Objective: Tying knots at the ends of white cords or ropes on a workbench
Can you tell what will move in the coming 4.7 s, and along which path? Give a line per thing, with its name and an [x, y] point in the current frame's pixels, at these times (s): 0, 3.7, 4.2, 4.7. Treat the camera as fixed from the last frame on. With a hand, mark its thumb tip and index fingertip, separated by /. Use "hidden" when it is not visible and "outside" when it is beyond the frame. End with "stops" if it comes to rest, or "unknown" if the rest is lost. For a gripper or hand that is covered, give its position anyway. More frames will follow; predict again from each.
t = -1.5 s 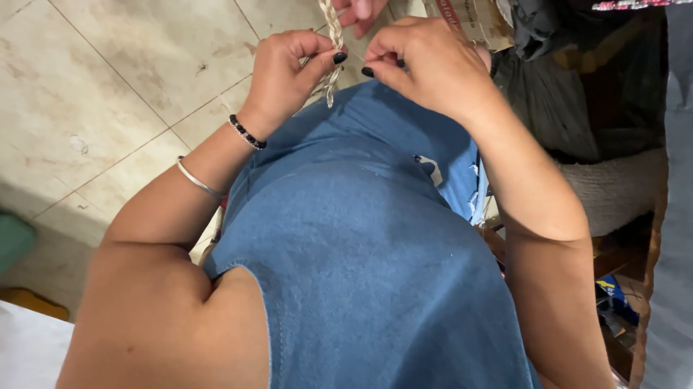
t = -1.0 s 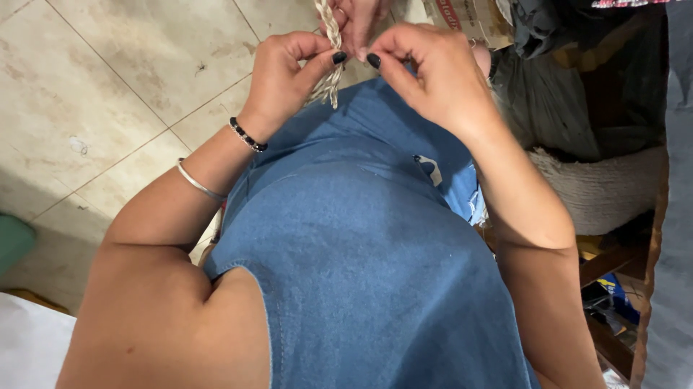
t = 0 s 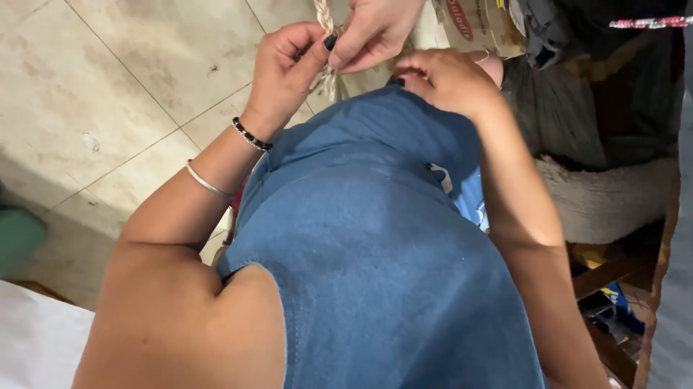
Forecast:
white braided cord: [327, 30] [361, 28] stops
left hand: [332, 40]/[335, 51] [316, 28]/[340, 33] [318, 22]/[337, 22] [324, 36]/[335, 34]

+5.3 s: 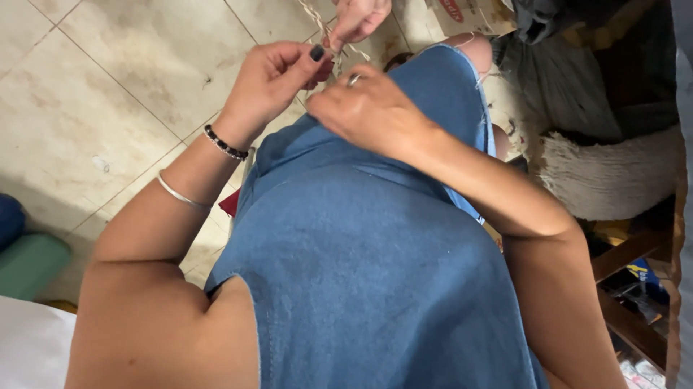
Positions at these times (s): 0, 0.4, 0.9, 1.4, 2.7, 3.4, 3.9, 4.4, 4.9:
thin white thread: [328, 59] [318, 55] [320, 54] [317, 49] [318, 59] [321, 59] [355, 72] [320, 57] [317, 46]
left hand: [317, 54]/[328, 73] [309, 58]/[316, 67] [295, 51]/[311, 42] [305, 53]/[317, 61] [310, 60]/[315, 61] [311, 60]/[315, 64] [311, 60]/[316, 64] [310, 59]/[315, 64] [287, 61]/[300, 44]
right hand: [318, 108]/[322, 115] [329, 63]/[316, 41] [332, 73]/[324, 67] [329, 27]/[315, 13] [319, 75]/[324, 53] [331, 44]/[316, 33] [415, 98]/[419, 101] [335, 84]/[340, 45] [357, 24]/[357, 31]

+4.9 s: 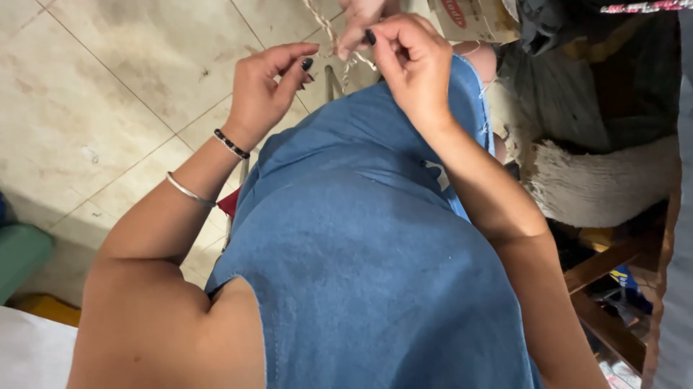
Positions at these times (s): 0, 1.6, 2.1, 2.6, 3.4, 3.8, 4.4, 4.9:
thin white thread: [334, 52] [330, 48] [324, 43] [317, 37] [320, 57] [323, 58] [324, 46] [316, 44]
left hand: [301, 64]/[315, 48] [313, 35]/[326, 37] [312, 18]/[315, 24] [301, 45]/[299, 63] [315, 56]/[316, 77] [303, 53]/[319, 43] [314, 48]/[319, 55] [305, 40]/[311, 52]

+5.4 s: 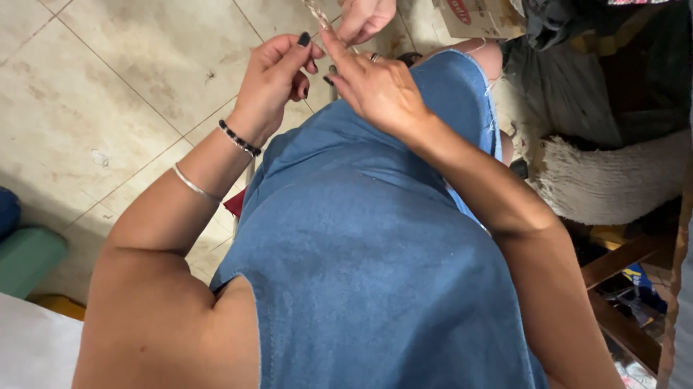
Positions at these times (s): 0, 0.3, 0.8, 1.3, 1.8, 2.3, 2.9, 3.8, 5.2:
thin white thread: [316, 39] [328, 56] [320, 29] [318, 25] [318, 31] [315, 24] [325, 32] [318, 42] [327, 43]
left hand: [307, 39]/[318, 55] [324, 54]/[314, 71] [282, 56]/[309, 39] [273, 44]/[302, 35] [293, 26]/[307, 22] [306, 4]/[309, 10] [319, 43]/[310, 49] [310, 35]/[311, 60] [318, 42]/[315, 47]
right hand: [336, 74]/[325, 31] [337, 61]/[324, 43] outside outside/[354, 5] [341, 52]/[334, 43] [341, 53]/[334, 29] [343, 42]/[358, 15] [334, 63]/[327, 37] [339, 41]/[329, 37]

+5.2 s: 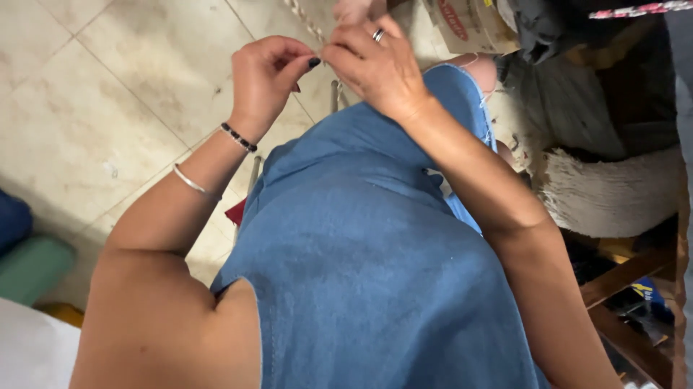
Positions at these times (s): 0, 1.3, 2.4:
left hand: [313, 58]/[311, 62] [277, 68]/[294, 62] [304, 56]/[303, 55]
right hand: [333, 56]/[324, 52] [342, 19]/[333, 21] [332, 50]/[317, 54]

